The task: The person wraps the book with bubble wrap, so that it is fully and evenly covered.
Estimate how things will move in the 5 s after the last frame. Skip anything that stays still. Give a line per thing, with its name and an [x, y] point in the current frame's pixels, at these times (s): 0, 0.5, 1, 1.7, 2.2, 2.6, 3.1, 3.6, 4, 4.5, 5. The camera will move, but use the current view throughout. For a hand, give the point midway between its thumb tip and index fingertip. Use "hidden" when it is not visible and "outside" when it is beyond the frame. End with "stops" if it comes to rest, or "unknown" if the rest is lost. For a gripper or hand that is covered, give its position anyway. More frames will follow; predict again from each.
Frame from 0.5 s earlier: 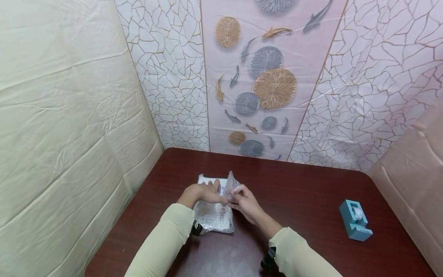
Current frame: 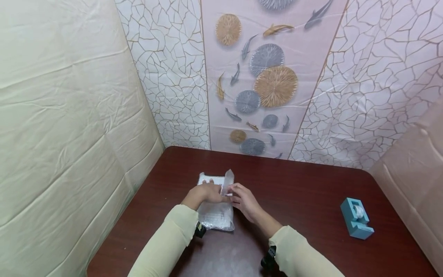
left hand: [231, 192] [226, 187] [220, 190] [220, 190] [220, 188] [220, 188] [221, 185] [218, 188] [217, 187] [218, 180] [215, 181]
right hand: [233, 188] [232, 191] [228, 198] [227, 197] [228, 193] [226, 193] stops

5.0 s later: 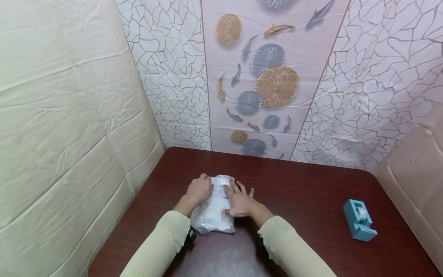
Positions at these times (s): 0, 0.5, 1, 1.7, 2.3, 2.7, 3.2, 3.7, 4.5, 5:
left hand: [216, 182] [215, 183] [215, 184] [214, 184] [215, 183] [213, 183] [214, 184] [216, 183] [219, 185] [226, 191]

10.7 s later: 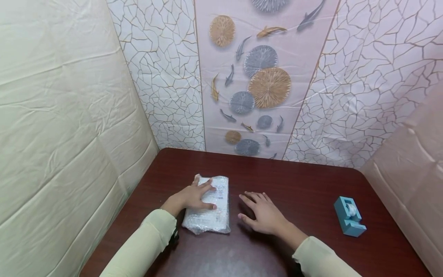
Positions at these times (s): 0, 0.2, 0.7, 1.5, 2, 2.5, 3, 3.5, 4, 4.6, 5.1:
right hand: [243, 204] [246, 204] [254, 205] [270, 202] [282, 203] [293, 205] [307, 207] [327, 212] [345, 219] [357, 222] [361, 223]

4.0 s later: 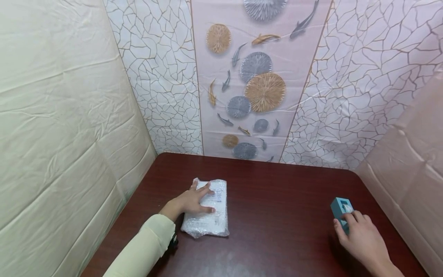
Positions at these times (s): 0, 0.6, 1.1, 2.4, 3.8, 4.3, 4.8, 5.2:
right hand: [341, 219] [353, 222] [357, 223] [354, 220] [355, 229] stops

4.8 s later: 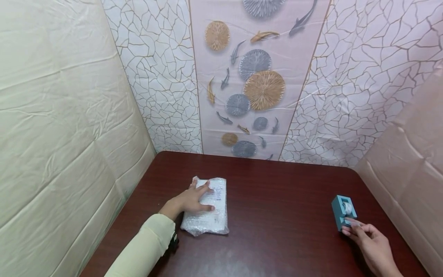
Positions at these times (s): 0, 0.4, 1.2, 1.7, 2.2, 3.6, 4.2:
piece of clear tape: hidden hidden [353, 223] [352, 224] [348, 220] [320, 205] [299, 201]
right hand: [355, 226] [355, 227] [356, 228] [356, 230] [347, 219] [324, 209] [301, 207]

